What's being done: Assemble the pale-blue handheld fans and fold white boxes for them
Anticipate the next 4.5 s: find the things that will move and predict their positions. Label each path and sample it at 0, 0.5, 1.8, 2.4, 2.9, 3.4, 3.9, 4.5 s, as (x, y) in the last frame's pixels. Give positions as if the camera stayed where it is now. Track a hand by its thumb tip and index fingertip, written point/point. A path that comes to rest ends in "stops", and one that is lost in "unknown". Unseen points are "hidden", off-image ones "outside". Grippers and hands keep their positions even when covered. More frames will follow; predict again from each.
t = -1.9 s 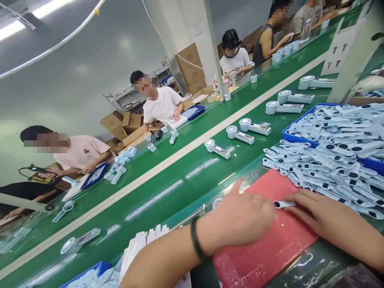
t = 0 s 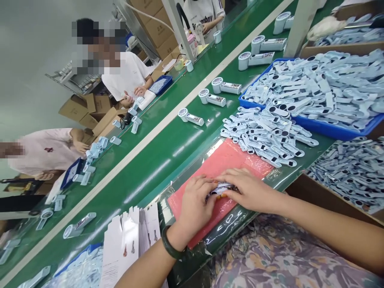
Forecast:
pale-blue handheld fan: (215, 190) (215, 190) (174, 129) stops
pale-blue fan handle cover: hidden hidden hidden hidden (229, 158) (227, 171) (217, 181) (219, 188)
left hand: (216, 192)/(220, 187) (216, 193)/(219, 187) (129, 163)/(128, 155) unknown
right hand: (223, 188)/(212, 181) (224, 190)/(213, 182) (238, 140)/(233, 144) (230, 133)/(230, 129) (227, 158)/(226, 156) (233, 172)/(231, 170) (220, 179)/(224, 183) (225, 188)/(216, 182)

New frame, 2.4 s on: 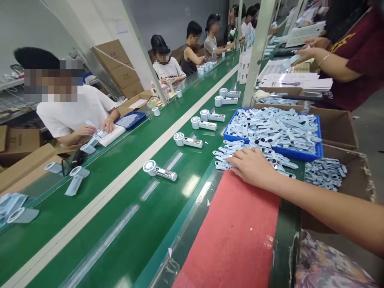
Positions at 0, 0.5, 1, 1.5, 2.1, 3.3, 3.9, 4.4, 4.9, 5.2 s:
pale-blue handheld fan: hidden (244, 237) (243, 231) (242, 235) (249, 245) hidden (244, 227) (246, 228) (242, 237) (241, 234)
pale-blue fan handle cover: hidden (247, 194) (257, 212) (249, 230) (256, 240) (296, 69) hidden hidden hidden hidden
pale-blue fan handle cover: hidden hidden hidden hidden hidden hidden hidden (267, 172) (247, 230) (249, 229)
right hand: (232, 166)/(229, 161) (246, 195)/(243, 193) (264, 212)/(260, 210) (252, 225)/(257, 230) (264, 238)/(246, 231) (305, 72)/(299, 70) (273, 166)/(268, 162) (265, 172)/(257, 172) (253, 224)/(234, 215) (257, 228)/(252, 226)

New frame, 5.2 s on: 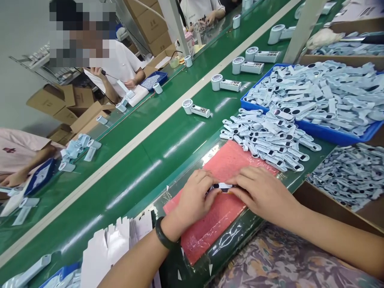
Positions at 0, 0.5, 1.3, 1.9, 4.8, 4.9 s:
pale-blue handheld fan: (215, 188) (229, 182) (222, 268) (249, 224) (191, 93) (191, 93)
pale-blue fan handle cover: (223, 186) (223, 186) (229, 203) (227, 200) hidden hidden
pale-blue fan handle cover: hidden hidden hidden hidden (215, 155) (233, 155)
left hand: (221, 188)/(222, 185) (219, 187)/(224, 184) (229, 212)/(226, 202) (222, 204)/(229, 197) unknown
right hand: (230, 188)/(228, 186) (229, 187)/(229, 187) (231, 206)/(224, 193) (232, 203)/(221, 193) (223, 158)/(220, 155) (237, 159)/(229, 156)

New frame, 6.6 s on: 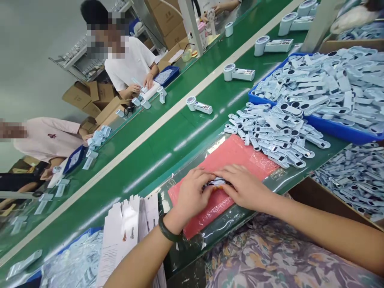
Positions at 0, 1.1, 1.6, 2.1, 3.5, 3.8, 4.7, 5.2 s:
pale-blue handheld fan: (212, 183) (199, 107) (224, 90) stops
left hand: (216, 184)/(220, 179) (192, 116)/(196, 114) (166, 208)/(152, 192) (135, 269)/(138, 240) (224, 184)/(194, 142) (221, 177)/(205, 149) (224, 213)/(199, 195) (197, 184)/(189, 164)
right hand: (225, 184)/(216, 177) (229, 176)/(220, 166) unknown

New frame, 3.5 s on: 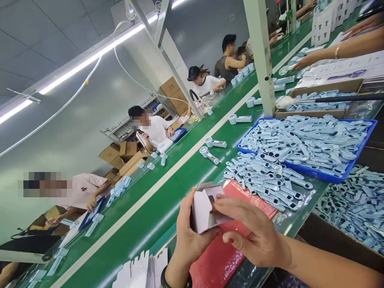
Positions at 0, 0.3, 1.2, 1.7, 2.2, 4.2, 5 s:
white folding box: (208, 208) (213, 212) (202, 221) (207, 226) (209, 225) (203, 146) (209, 140)
left hand: (221, 228)/(195, 192) (219, 221)/(199, 197) (213, 246)/(191, 226) (197, 226)/(191, 210) (200, 225)/(192, 207) outside outside
right hand: (227, 232)/(217, 207) (228, 211)/(222, 216) (220, 244)/(207, 184) (213, 235)/(197, 203) (213, 237)/(197, 205) (197, 160)/(212, 151) (148, 265)/(150, 263)

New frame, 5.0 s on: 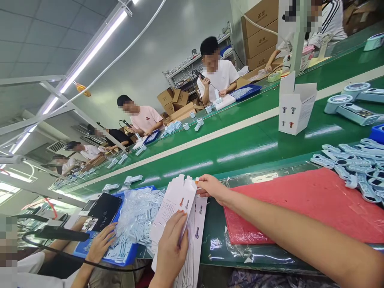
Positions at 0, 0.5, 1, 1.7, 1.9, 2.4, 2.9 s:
white folding box: (174, 212) (210, 205) (267, 170) (292, 187) (303, 190) (301, 197) (322, 196)
left hand: (183, 231)/(188, 217) (198, 191)/(197, 173) (272, 192)/(261, 160) (292, 204)/(279, 166) (297, 206)/(287, 167) (289, 208)/(322, 198) (338, 241)/(303, 192)
right hand: (194, 183)/(195, 182) (240, 213)/(230, 200) (338, 159)/(315, 148) (339, 196)/(329, 193) (327, 193)/(352, 156) (329, 191)/(313, 185) (380, 266)/(341, 148)

